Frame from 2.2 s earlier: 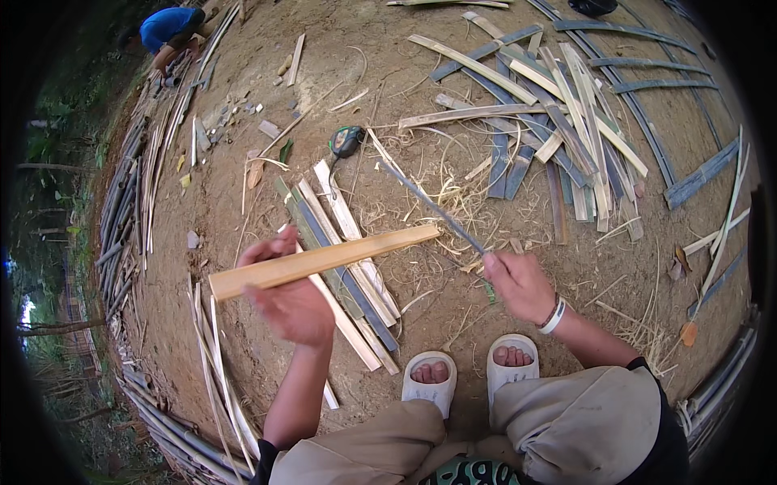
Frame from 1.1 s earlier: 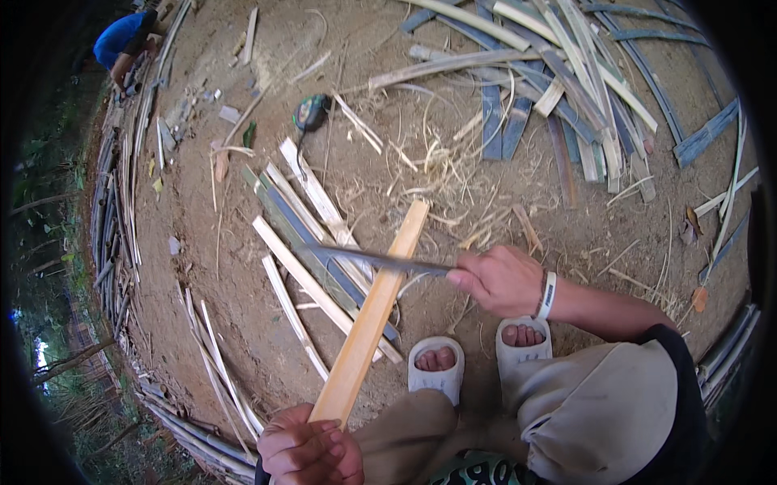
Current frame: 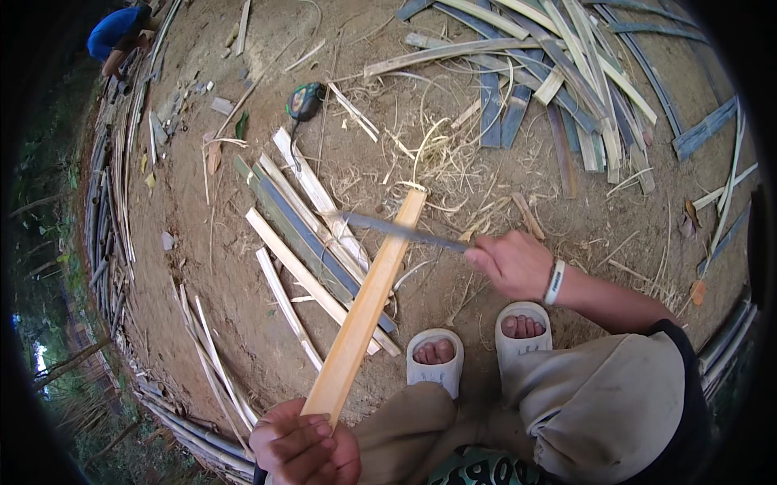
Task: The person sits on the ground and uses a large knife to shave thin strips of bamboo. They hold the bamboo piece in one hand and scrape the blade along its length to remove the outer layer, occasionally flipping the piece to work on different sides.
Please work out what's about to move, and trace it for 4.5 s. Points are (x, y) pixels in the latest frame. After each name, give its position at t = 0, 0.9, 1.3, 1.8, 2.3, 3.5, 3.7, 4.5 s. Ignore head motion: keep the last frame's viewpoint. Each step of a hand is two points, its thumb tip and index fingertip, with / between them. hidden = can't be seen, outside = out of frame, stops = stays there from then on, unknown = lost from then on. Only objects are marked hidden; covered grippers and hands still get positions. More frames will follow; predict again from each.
large knife: (409, 233) (443, 214) (425, 233) (458, 189) (353, 370) (402, 266) (435, 202) (377, 266)
green-skinned bamboo strip: (368, 306) (340, 294) (339, 294) (336, 269) (364, 299) (364, 311) (362, 311) (349, 313)
left hand: outside/(326, 468) (197, 459)/(240, 428) (224, 474)/(245, 423) (256, 343)/(255, 347) (324, 413)/(329, 403) (333, 409)/(335, 398) (329, 407)/(333, 395) (294, 391)/(326, 396)
right hand: (470, 249)/(489, 255) (488, 241)/(504, 247) (479, 265)/(494, 271) (501, 237)/(516, 253) (435, 365)/(454, 338) (466, 282)/(485, 280) (477, 231)/(495, 231) (439, 307)/(456, 297)

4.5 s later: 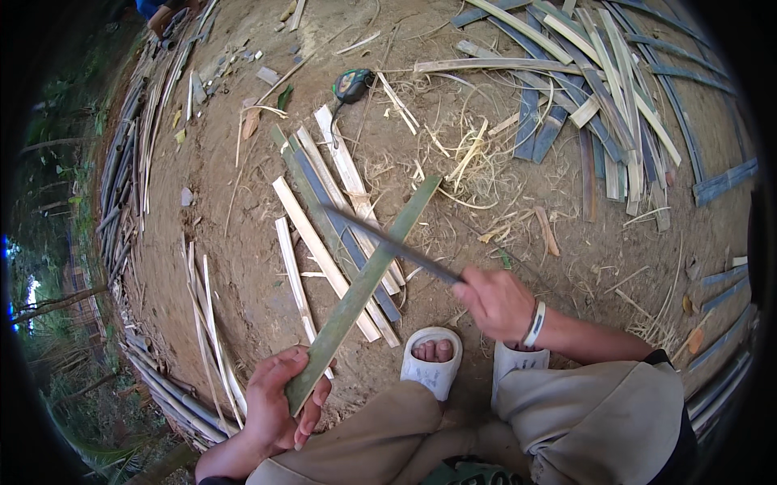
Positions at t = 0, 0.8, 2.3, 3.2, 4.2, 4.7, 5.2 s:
large knife: (398, 247) (429, 231) (429, 164) (454, 224) (443, 259) (399, 312) (468, 218)
green-skinned bamboo strip: (365, 285) (398, 308) (365, 217) (403, 323) (517, 378) (517, 320) (523, 292)
left hand: (294, 352)/(326, 364) (309, 358)/(336, 368) (246, 181)/(272, 163) (353, 353)/(344, 342) (359, 392)/(304, 385) (373, 408)/(357, 419) (371, 412)/(351, 418)
right hand: (452, 297)/(469, 292) (468, 269)/(483, 269) (483, 265)/(489, 247) (493, 272)/(502, 280) (500, 300)/(509, 303) (488, 328)/(499, 320) (505, 264)/(513, 270)

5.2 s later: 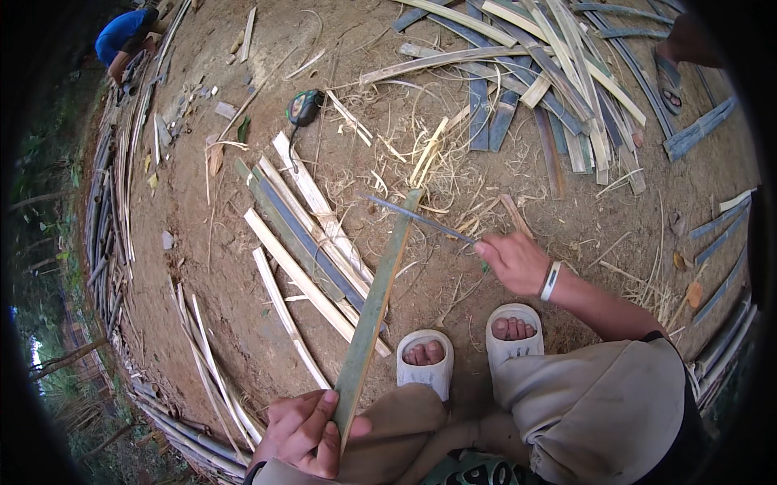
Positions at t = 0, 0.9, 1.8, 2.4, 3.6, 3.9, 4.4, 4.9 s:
large knife: (427, 222) (346, 309) (395, 258) (456, 267) (553, 121) (510, 163) (350, 313) (366, 267)
green-skinned bamboo strip: (375, 309) (287, 336) (369, 396) (451, 334) (580, 66) stops
dark-skinned bamboo strip: (314, 250) (314, 250) (314, 250) (314, 250) (298, 254) (283, 236) (343, 307) (363, 310)
left hand: (361, 425)/(335, 432) (260, 373)/(253, 382) (276, 341)/(275, 345) (325, 277)/(325, 270) (359, 314)/(352, 317) (325, 332)/(330, 323) (345, 368)/(367, 374) (361, 381)/(371, 397)
right hand: (471, 260)/(482, 264) (430, 315)/(446, 298) (459, 326)/(468, 281) (514, 347)/(509, 321) (568, 177)/(573, 168) (526, 207)/(537, 204) (436, 326)/(453, 314) (430, 308)/(451, 297)

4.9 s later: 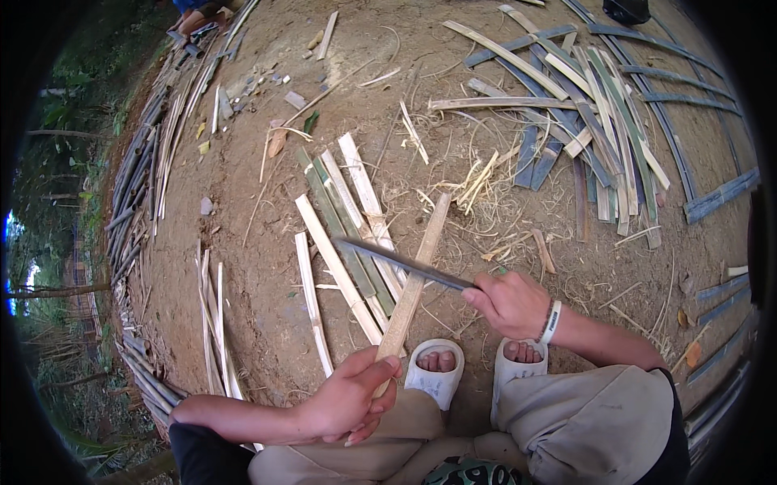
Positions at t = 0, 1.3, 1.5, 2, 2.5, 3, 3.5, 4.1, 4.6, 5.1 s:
large knife: (410, 264) (386, 307) (428, 237) (454, 215) (390, 289) (428, 224) (381, 307) (439, 224) (405, 282) (408, 290)
dark-skinned bamboo strip: (412, 292) (409, 278) (408, 275) (403, 274) (399, 283) (404, 284) (400, 280) (398, 282) (408, 283) (409, 290)
left hand: (391, 360)/(395, 378) (375, 357)/(386, 376) (369, 356)/(383, 373) (355, 338)/(373, 370) (351, 337)/(370, 374) (357, 337)/(374, 372) (353, 338)/(367, 372) (353, 334)/(365, 371) (377, 353)/(380, 381) (400, 367)/(400, 389)
right hand: (460, 310)/(478, 307) (466, 307)/(481, 303) (476, 267)/(492, 273) (487, 252)/(503, 259) (460, 312)/(481, 309) (473, 266)/(490, 270) (466, 299)/(484, 297) (490, 235)/(508, 252) (472, 296)/(488, 293) (468, 304)/(490, 297)

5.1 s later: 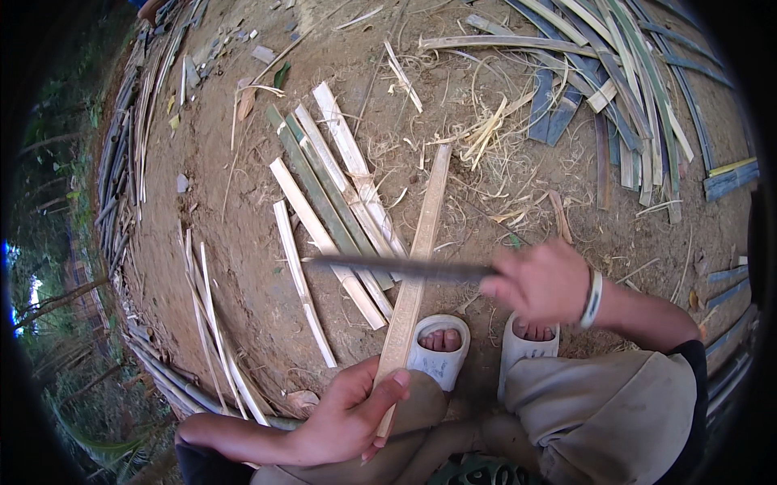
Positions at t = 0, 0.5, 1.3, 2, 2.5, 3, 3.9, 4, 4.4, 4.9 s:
large knife: (410, 269) (402, 276) (427, 218) (484, 162) (418, 121) (382, 135) (402, 262) (433, 204) (414, 261) (443, 221)
dark-skinned bamboo strip: (412, 286) (411, 286) (411, 286) (420, 297) (412, 229) (362, 228) (410, 304) (413, 305) (409, 306) (407, 311)
left hand: (403, 373)/(405, 396) (405, 372)/(402, 396) (400, 372)/(397, 395) (391, 392)/(397, 410) (410, 312)/(428, 291) (206, 199)/(233, 198) (368, 393)/(367, 382) (370, 396)/(367, 383) (373, 400)/(368, 377) (365, 395)/(367, 373)
right hand: (484, 290)/(508, 277) (491, 274)/(515, 268) (499, 219)/(522, 230) (523, 198)/(535, 219) (456, 281)/(456, 253) (465, 215)/(477, 198) (480, 279)/(490, 281) (484, 264)/(495, 271) (490, 278)/(501, 278) (505, 259)/(518, 261)

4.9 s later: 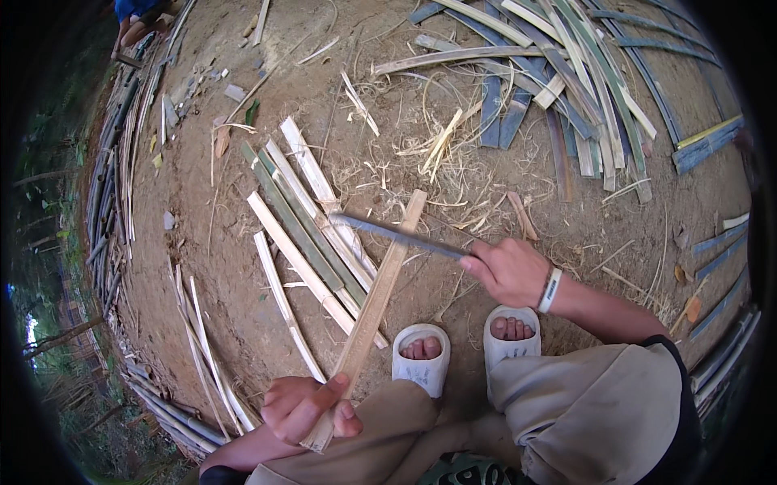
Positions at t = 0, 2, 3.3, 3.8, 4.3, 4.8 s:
large knife: (404, 236) (419, 248) (417, 197) (308, 318) (304, 368) (390, 205)
dark-skinned bamboo strip: (370, 319) (348, 303) (299, 282) (331, 305) (339, 306) (346, 304)
left hand: (341, 400)/(339, 378) (302, 387)/(282, 354) (281, 361)/(238, 334) (315, 401)/(307, 407) (329, 411)/(313, 426) (335, 417)/(309, 428)
right hand: (465, 264)/(483, 265) (482, 279)/(493, 285) (475, 254)/(493, 270) (417, 348)/(441, 334) (413, 364)/(436, 340) (443, 222)/(468, 239)

